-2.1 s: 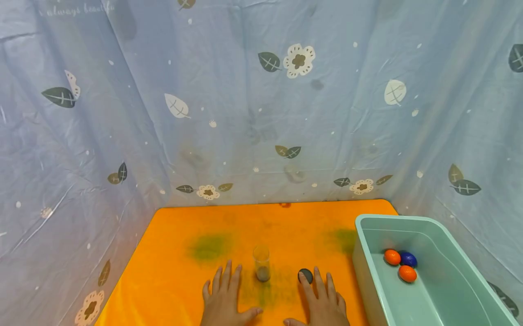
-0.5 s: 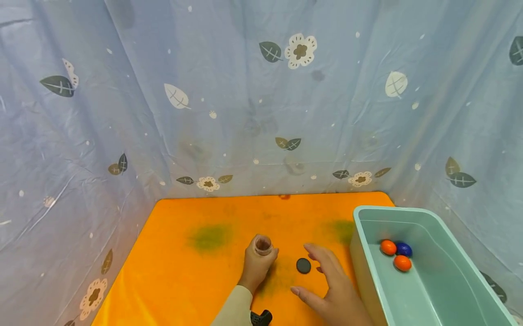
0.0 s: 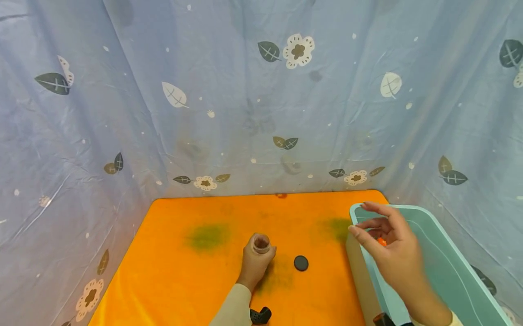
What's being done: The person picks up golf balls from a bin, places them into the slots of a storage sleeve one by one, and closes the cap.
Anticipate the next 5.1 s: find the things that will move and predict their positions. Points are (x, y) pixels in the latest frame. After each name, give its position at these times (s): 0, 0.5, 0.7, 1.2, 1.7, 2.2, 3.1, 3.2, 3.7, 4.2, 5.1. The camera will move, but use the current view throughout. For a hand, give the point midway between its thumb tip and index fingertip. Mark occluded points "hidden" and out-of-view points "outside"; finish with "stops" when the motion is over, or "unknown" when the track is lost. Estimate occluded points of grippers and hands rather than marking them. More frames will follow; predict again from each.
clear plastic storage sleeve: (261, 246) (260, 247) (261, 247) (261, 247) (261, 247) (261, 247) (264, 255) (266, 257) (272, 260) stops
orange golf ball: (382, 243) (382, 243) (382, 243) (380, 242) (377, 244) (371, 236) (343, 226) (336, 231) (289, 247) (281, 254) hidden
left hand: (274, 247) (274, 247) (274, 247) (274, 246) (274, 246) (274, 246) (278, 257) (279, 260) (281, 265) stops
right hand: (361, 218) (381, 201) (384, 212) (380, 241) (377, 247) (371, 239) (342, 226) (333, 231) (286, 248) (280, 254) (283, 252)

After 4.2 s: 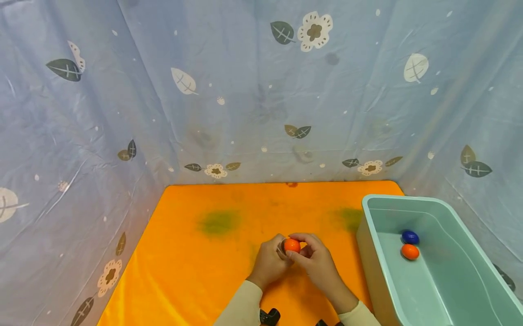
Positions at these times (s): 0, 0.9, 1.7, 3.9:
right hand: (289, 246) (293, 245) (346, 212) (404, 253)

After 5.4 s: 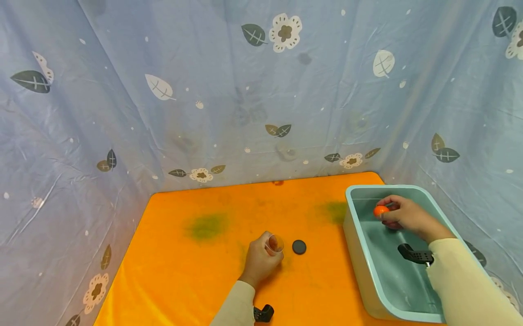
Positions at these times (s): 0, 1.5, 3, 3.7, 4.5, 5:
orange golf ball: (382, 212) (372, 186) (285, 224) (278, 237) (270, 248) (269, 248)
right hand: (381, 213) (371, 185) (284, 226) (275, 237) (276, 239) (280, 234)

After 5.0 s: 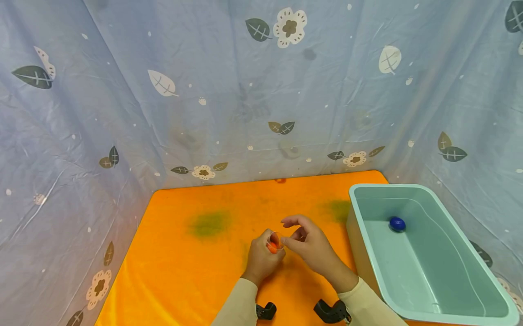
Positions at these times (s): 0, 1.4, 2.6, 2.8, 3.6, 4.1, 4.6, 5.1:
blue golf ball: (397, 224) (397, 224) (397, 224) (397, 224) (390, 222) (386, 221) (393, 210) (396, 198)
right hand: (283, 233) (368, 177) (400, 200) (397, 208) unknown

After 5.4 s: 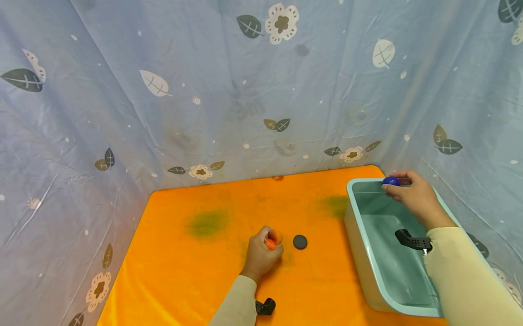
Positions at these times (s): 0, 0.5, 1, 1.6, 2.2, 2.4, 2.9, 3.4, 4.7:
blue golf ball: (391, 183) (391, 174) (359, 181) (293, 213) (278, 228) (275, 234) (272, 238) stops
right hand: (390, 181) (391, 171) (357, 179) (291, 214) (275, 230) (274, 235) (276, 236) (280, 228) (298, 241)

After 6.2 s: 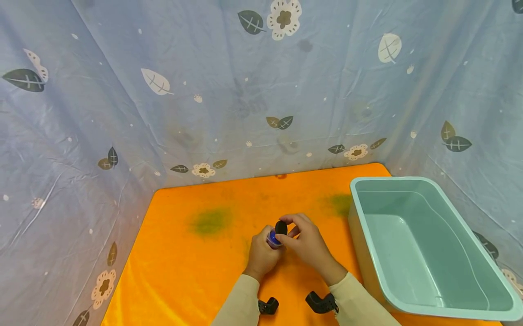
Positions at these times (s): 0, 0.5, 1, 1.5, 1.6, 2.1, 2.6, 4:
clear plastic storage sleeve: (274, 243) (272, 243) (272, 243) (272, 246) (272, 245) (269, 243) (262, 246) (274, 263)
black round cap: (281, 228) (278, 235) (278, 236) (277, 239) (277, 239) (273, 237) (262, 235) (272, 250)
left hand: (284, 242) (281, 242) (283, 241) (285, 242) (286, 242) (281, 239) (279, 244) (271, 249)
right hand: (280, 230) (275, 237) (275, 240) (279, 244) (278, 244) (271, 240) (295, 245) (274, 246)

